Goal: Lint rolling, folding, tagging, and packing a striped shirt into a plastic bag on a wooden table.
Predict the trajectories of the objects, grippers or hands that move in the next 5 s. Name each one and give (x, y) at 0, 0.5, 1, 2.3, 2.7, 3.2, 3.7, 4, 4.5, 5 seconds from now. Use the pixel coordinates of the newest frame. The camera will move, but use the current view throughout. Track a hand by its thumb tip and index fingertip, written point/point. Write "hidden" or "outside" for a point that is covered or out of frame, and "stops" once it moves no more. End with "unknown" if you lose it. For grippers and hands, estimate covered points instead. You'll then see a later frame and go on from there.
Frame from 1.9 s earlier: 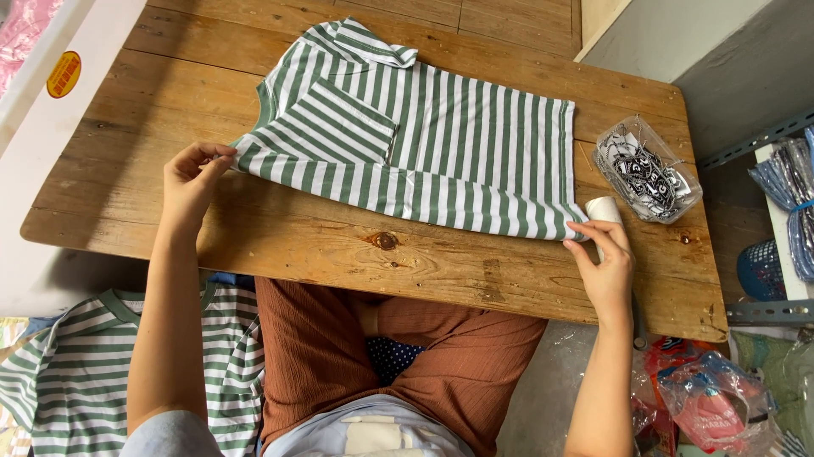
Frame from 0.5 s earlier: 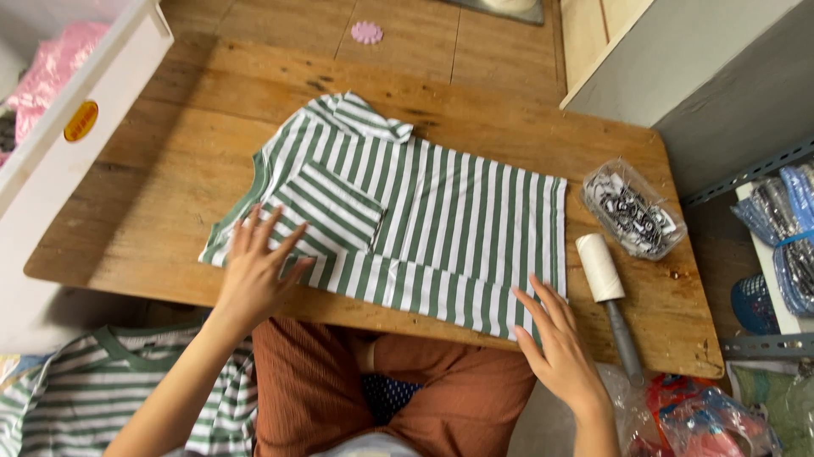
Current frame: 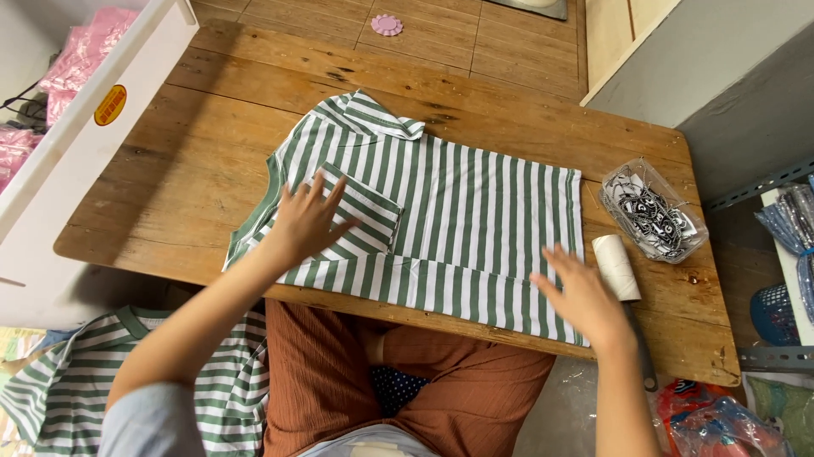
green and white striped shirt: (413, 228) (409, 231) (413, 226) (408, 253) (412, 251) (410, 254) (409, 248) (409, 247) (411, 248) (410, 237)
left hand: (358, 221)/(344, 175) (361, 116)/(366, 114) (363, 117)/(368, 112) (288, 163)/(281, 141) (287, 171)/(293, 154) (284, 170)/(288, 152) (282, 172)/(294, 154) (285, 174)/(297, 154) (287, 169)/(289, 153) (280, 140)/(278, 136)
right hand: (532, 274)/(540, 249) (549, 180)/(541, 164) (557, 174)/(551, 168) (573, 243)/(567, 232) (549, 240)/(549, 228) (559, 232)/(561, 232) (581, 237)/(584, 225) (567, 232)/(577, 223) (580, 236)/(578, 222) (595, 226)/(592, 221)

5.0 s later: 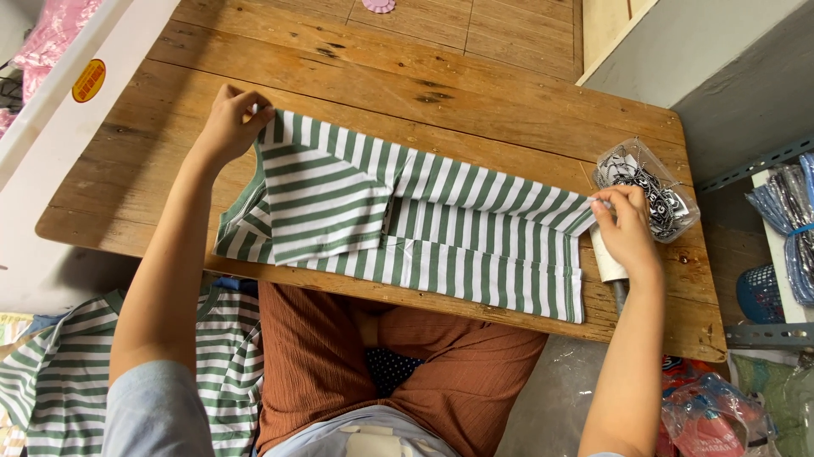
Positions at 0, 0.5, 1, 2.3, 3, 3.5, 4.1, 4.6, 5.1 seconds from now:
green and white striped shirt: (407, 216) (408, 206) (408, 208) (408, 205) (399, 213) (333, 183) (326, 184) (316, 186) (329, 186)
left hand: (272, 114)/(270, 110) (368, 149)/(368, 131) (426, 180)/(422, 143) (550, 323)/(552, 302) (555, 259)/(561, 252) (287, 180)/(303, 173) (264, 216)/(223, 179) (355, 144)/(330, 116) (361, 154)/(324, 112)
right hand: (595, 205)/(591, 200) (493, 200)/(506, 176) (464, 185)/(490, 162) (552, 192)/(557, 168) (555, 140)/(550, 130) (365, 43)/(356, 36) (357, 107)/(347, 85) (366, 154)/(389, 129) (416, 159)/(443, 150)

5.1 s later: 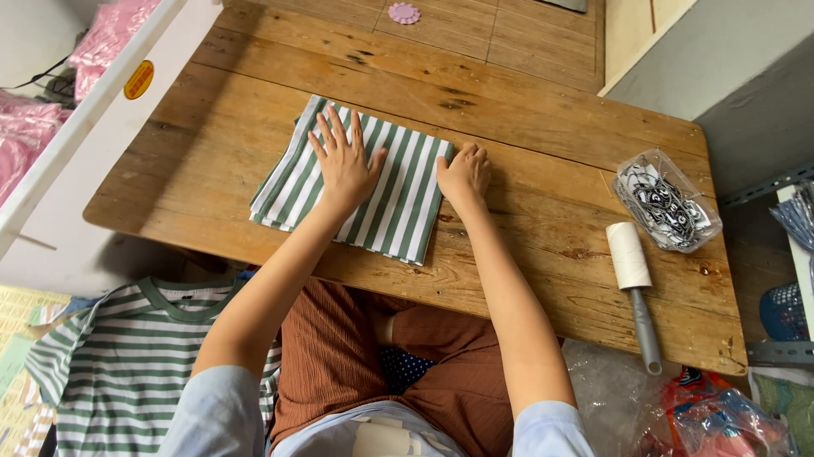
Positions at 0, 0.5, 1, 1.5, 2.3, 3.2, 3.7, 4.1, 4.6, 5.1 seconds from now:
green and white striped shirt: (356, 180) (348, 177) (403, 164) (466, 145) (462, 201) (464, 200) (464, 200) (464, 200) (464, 214) (461, 214)
thin tag string: hidden hidden hidden hidden hidden hidden (651, 182) (693, 158) (583, 157) (491, 155)
left hand: (387, 151)/(354, 110) (398, 194)/(359, 166) (390, 139)/(393, 154) (406, 135)/(415, 147) (428, 142)/(427, 134) (486, 199)/(475, 153) (485, 198)/(475, 154) (484, 201)/(475, 155) (481, 175)/(469, 148) (467, 159)/(466, 155)
right hand: (439, 158)/(465, 150) (427, 161)/(436, 157) (381, 220)/(358, 222) (511, 193)/(518, 175) (524, 166)/(552, 163) (670, 186)/(660, 174) (647, 187)/(645, 184) (713, 155)/(720, 140) (670, 116)/(689, 92) (486, 162)/(487, 141)

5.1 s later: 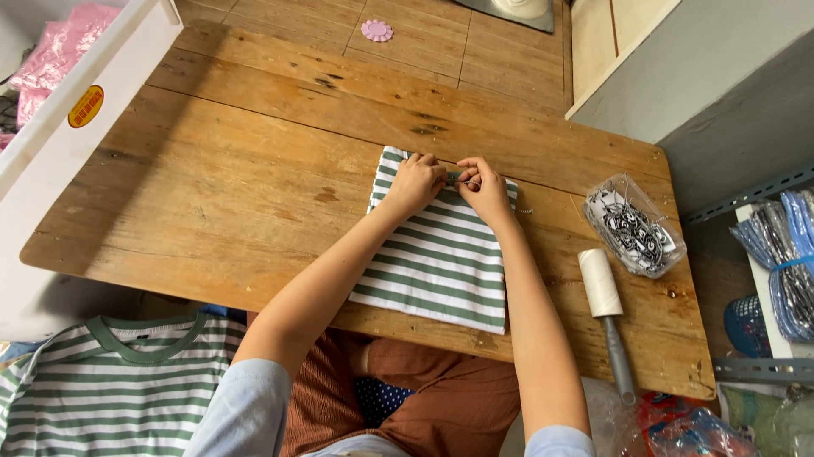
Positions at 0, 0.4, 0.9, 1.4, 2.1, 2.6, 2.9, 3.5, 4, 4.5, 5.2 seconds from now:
thin tag string: (464, 182) (458, 177) (459, 177) (459, 174) (455, 176) (453, 177) (453, 177) (453, 176) (457, 177) (490, 155) (453, 191)
right hand: (460, 188)/(460, 167) (459, 183)/(458, 177) (461, 180)/(462, 176) (464, 179)/(460, 173) (456, 180)/(456, 174) (456, 182)/(456, 179) (455, 182)/(456, 180) (455, 182)/(456, 180) (460, 183)/(459, 180) (511, 140)/(513, 137) (453, 202)/(450, 191)

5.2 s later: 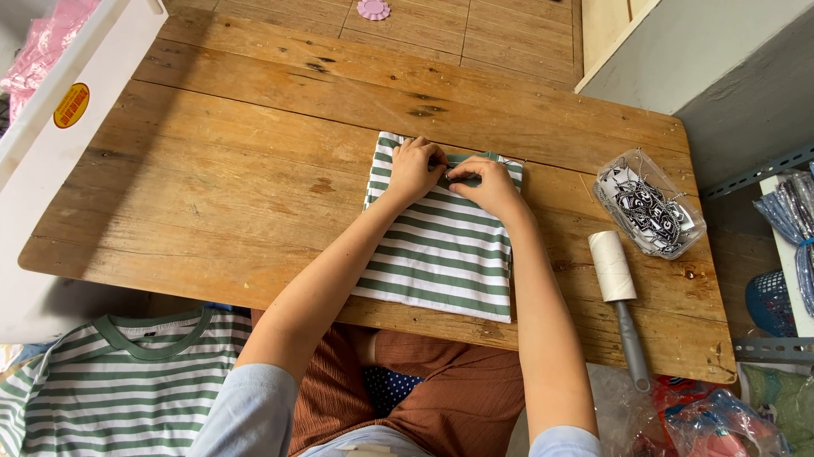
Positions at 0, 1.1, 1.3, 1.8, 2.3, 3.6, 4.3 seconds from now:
thin tag string: (453, 180) (456, 163) (455, 163) (514, 157) stops
right hand: (453, 192)/(449, 180) (457, 169)/(456, 163) stops

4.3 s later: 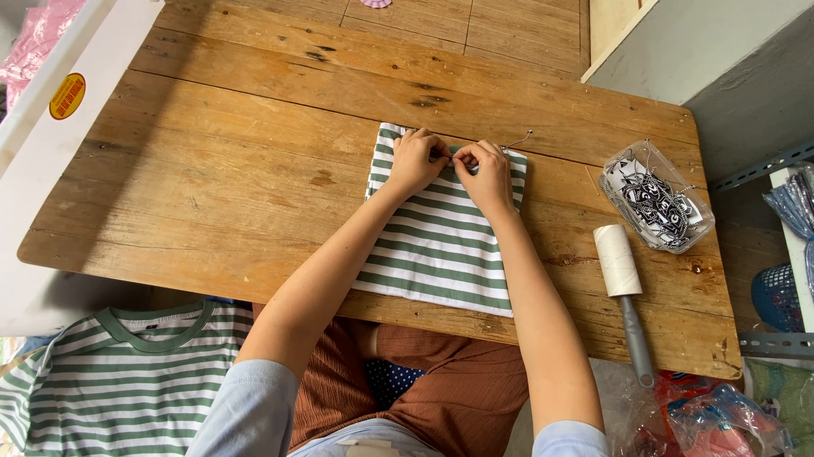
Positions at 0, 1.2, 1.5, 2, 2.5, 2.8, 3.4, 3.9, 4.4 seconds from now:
thin wooden toothpick: (591, 179) (591, 179) (591, 179) (591, 179) (591, 179) (594, 179) (596, 179) (539, 168) (460, 153)
right hand: (456, 164)/(457, 161) (456, 161)/(456, 158) (454, 164)/(456, 159) (453, 164)/(456, 160) (458, 163)/(460, 154) (571, 173)/(567, 168) (570, 184)/(565, 179) (555, 158)/(551, 147) (467, 155)/(463, 140)

